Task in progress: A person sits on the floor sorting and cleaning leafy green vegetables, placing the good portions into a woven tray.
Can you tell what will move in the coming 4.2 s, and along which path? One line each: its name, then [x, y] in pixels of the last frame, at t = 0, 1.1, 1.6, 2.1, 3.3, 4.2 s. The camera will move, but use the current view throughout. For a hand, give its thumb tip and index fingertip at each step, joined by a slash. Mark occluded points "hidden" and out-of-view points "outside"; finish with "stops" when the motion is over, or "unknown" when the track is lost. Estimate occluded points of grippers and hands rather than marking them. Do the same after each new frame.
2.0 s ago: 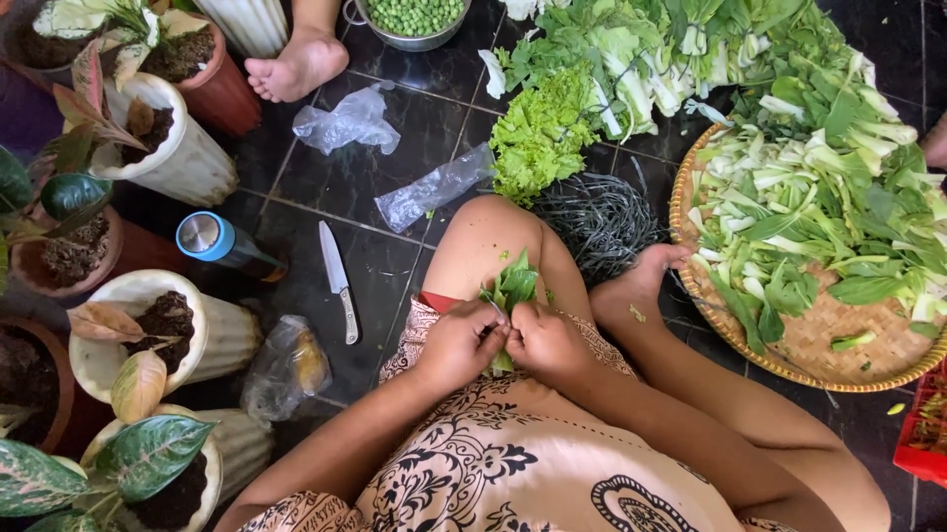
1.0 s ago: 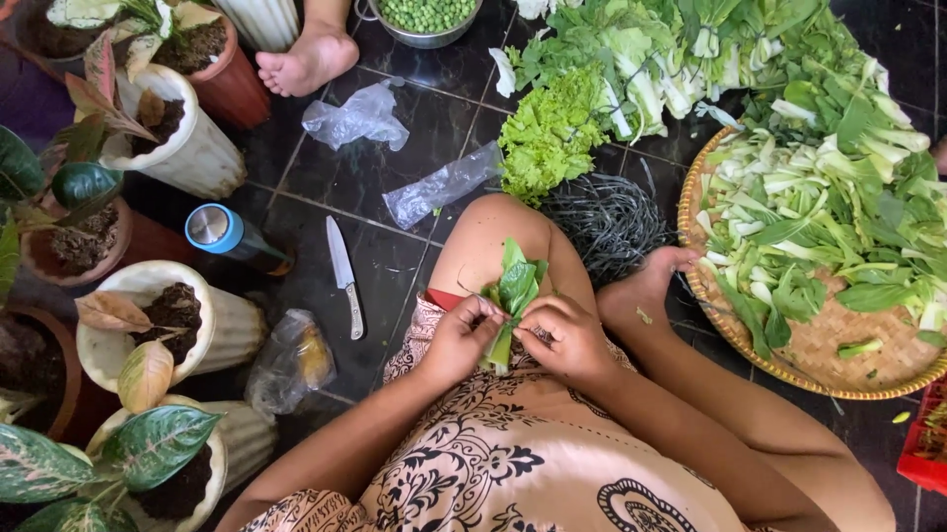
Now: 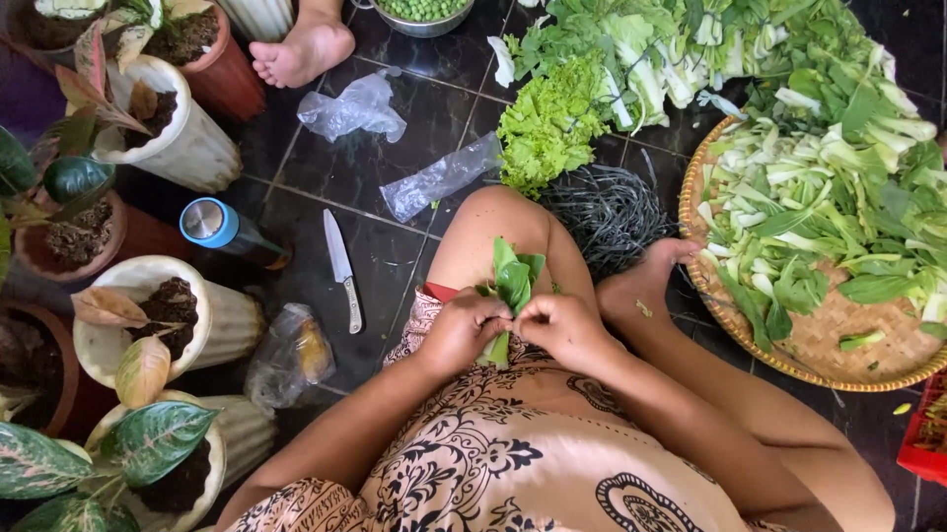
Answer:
small bundle of leafy greens: [509, 293] [504, 290] [506, 289] [504, 290] [505, 289] [755, 12]
left hand: [515, 327]/[509, 318] [497, 311]/[500, 312] [493, 323]/[493, 287] [495, 323]/[487, 282] [479, 314]/[471, 275] [574, 288]/[581, 253]
right hand: [524, 328]/[519, 326] [509, 321]/[523, 331] [512, 319]/[515, 315] [508, 318]/[517, 319] [524, 327]/[522, 316] [773, 68]/[778, 76]

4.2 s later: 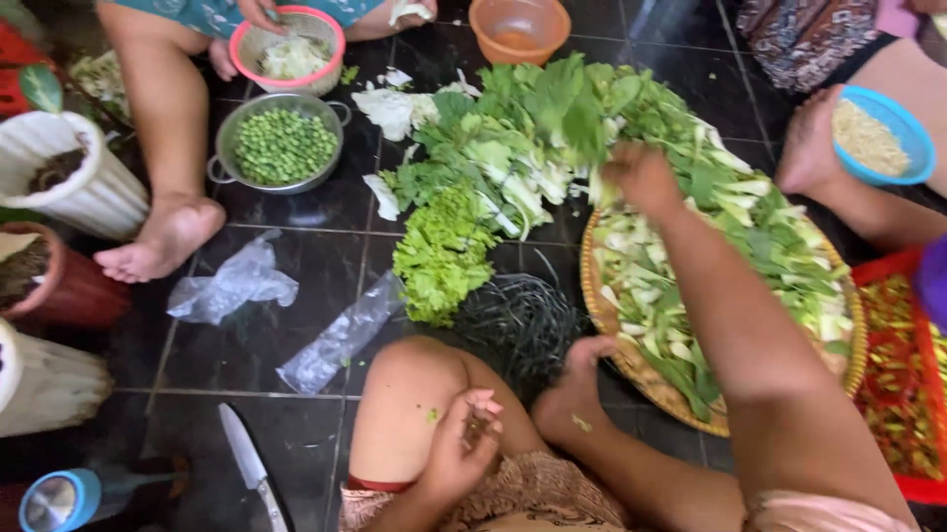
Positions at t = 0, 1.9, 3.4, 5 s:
left hand: [493, 436]/[490, 396] [361, 427]/[334, 408] [365, 436]/[332, 422] [329, 445]/[294, 429]
right hand: [610, 169]/[618, 173] [502, 375]/[489, 329] [551, 330]/[553, 330] [352, 243]/[407, 241]

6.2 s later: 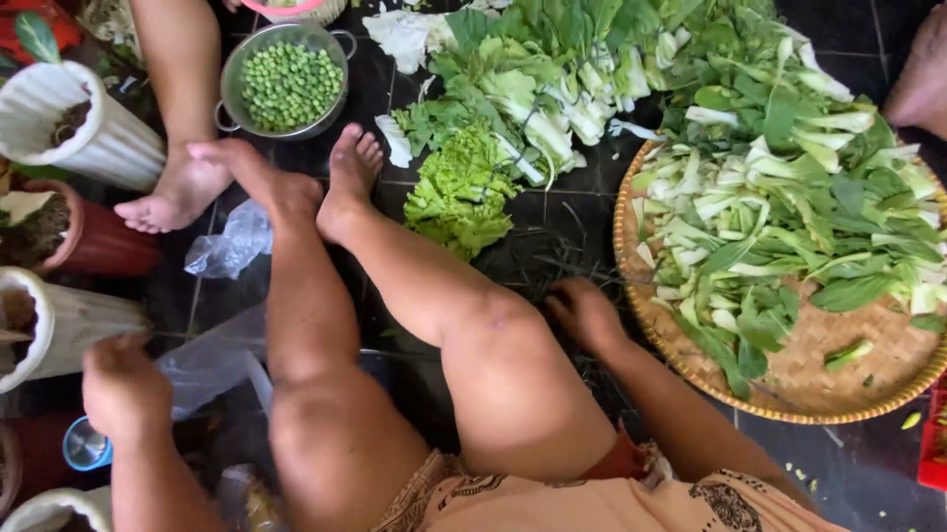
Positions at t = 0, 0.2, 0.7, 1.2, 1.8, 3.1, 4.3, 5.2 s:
long clear plastic bag: [207, 362] [181, 340] [201, 333] stops
left hand: [133, 339]/[141, 344] [179, 304]/[172, 309] [600, 277]/[574, 238] [455, 436]/[443, 409] [368, 400]/[350, 386] [450, 349]/[450, 334] [462, 330]/[465, 313] [550, 349]/[560, 330]
right hand: [550, 300]/[551, 285] [556, 290]/[557, 277] [583, 322]/[583, 305] [596, 425]/[581, 409] [569, 265]/[563, 261] [664, 316]/[688, 306] [714, 328]/[710, 324] [788, 187]/[804, 170]

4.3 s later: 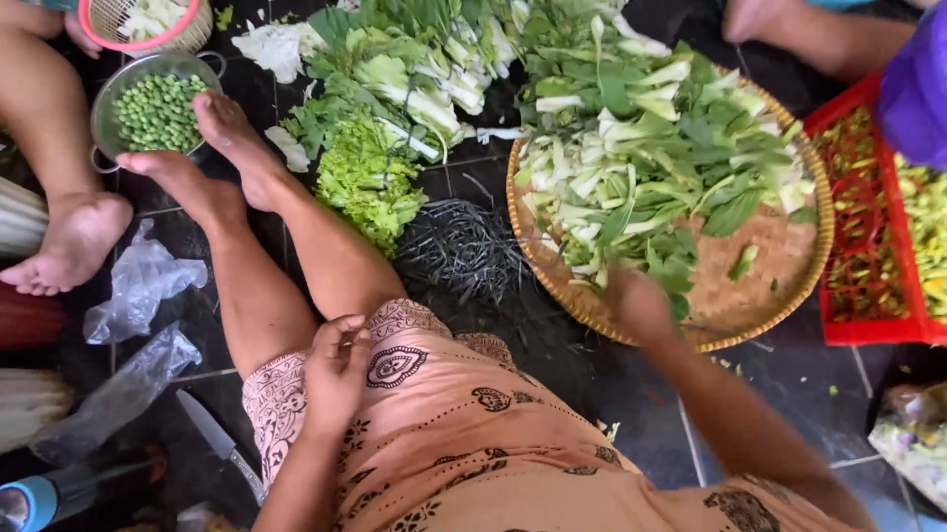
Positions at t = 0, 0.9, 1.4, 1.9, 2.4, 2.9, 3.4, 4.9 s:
bunch of bok choy leaves: hidden [642, 128] [522, 215] [347, 335] [341, 336] [326, 350] [330, 348] [368, 346]
left hand: [365, 337]/[365, 320] [451, 337]/[457, 317] [428, 312]/[476, 319] [349, 339]/[382, 338] [366, 347]/[380, 346] [364, 356]/[370, 350] [365, 358]/[367, 342] [389, 379]/[396, 377]
right hand: [613, 286]/[611, 283] [644, 146]/[653, 128] [546, 218]/[550, 197] [411, 368]/[387, 364] [381, 371]/[379, 352] [374, 374]/[361, 365] [381, 372]/[376, 366] [490, 219]/[496, 214]

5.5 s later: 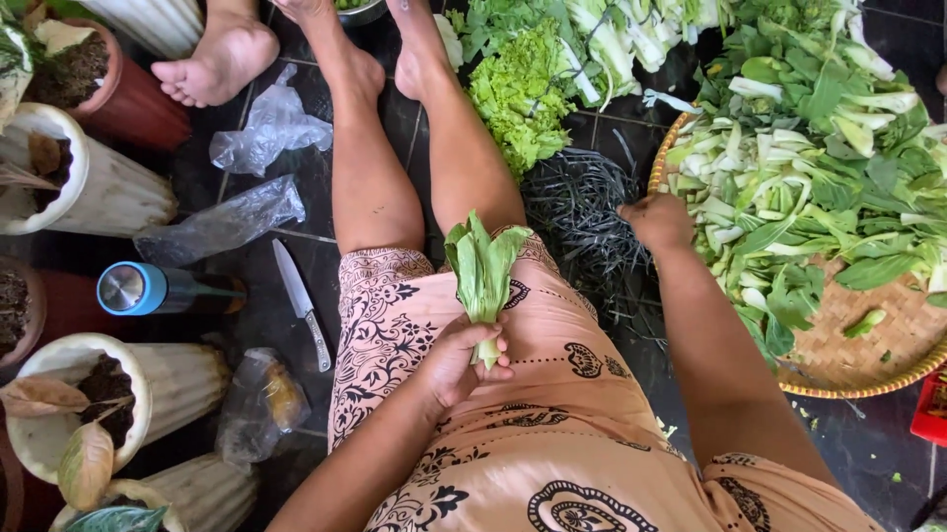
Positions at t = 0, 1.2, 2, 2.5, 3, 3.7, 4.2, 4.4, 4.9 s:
bunch of bok choy leaves: [482, 281] [465, 270] [425, 278] [452, 277] [506, 265] [486, 283] [485, 278] [488, 280] [493, 280]
thin dark tying strip: [618, 216] [517, 308] [488, 315] [498, 323] [491, 319] [480, 314] [496, 307] [498, 310] [499, 316]
left hand: [500, 324]/[502, 318] [493, 317]/[508, 318] [468, 316]/[474, 292] [488, 325]/[480, 310] [500, 337]/[487, 316] [450, 327]/[451, 287] [493, 319]/[478, 255] [496, 318]/[460, 246] [507, 324]/[482, 250]
right hand: [627, 205]/[636, 215] [522, 311]/[522, 308] [506, 320]/[508, 319] [511, 321]/[513, 319] [494, 328]/[486, 326] [491, 310]/[490, 310] [507, 303]/[505, 301] [510, 303]/[508, 301] [509, 309]/[505, 309]

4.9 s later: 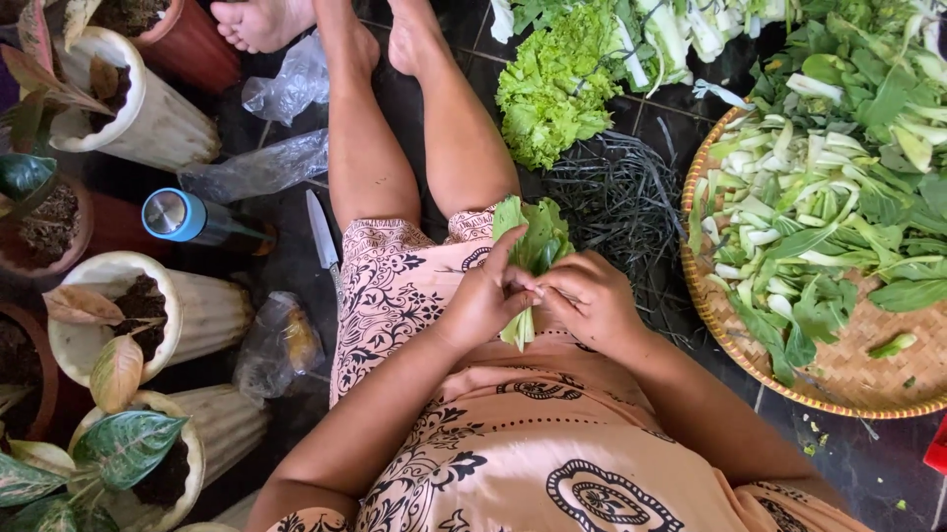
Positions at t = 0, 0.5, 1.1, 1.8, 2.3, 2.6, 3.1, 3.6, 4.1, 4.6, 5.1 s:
left hand: [536, 302]/[521, 224] [524, 288]/[501, 226] [526, 289]/[504, 239] [530, 291]/[516, 255] [523, 287]/[518, 279] [522, 288]/[514, 281] [525, 286]/[517, 282] [514, 288]/[492, 291] [533, 292]/[505, 230] [530, 291]/[517, 248] [519, 280]/[503, 252]
right hand: [543, 285]/[539, 284] [545, 287]/[539, 287] [533, 300]/[537, 286] [541, 288]/[534, 293] [540, 294]/[534, 286] [544, 299]/[543, 294] [579, 283]/[579, 295] [570, 284]/[570, 283] [576, 290]/[573, 287] [541, 253]/[532, 245] [525, 294]/[529, 285]

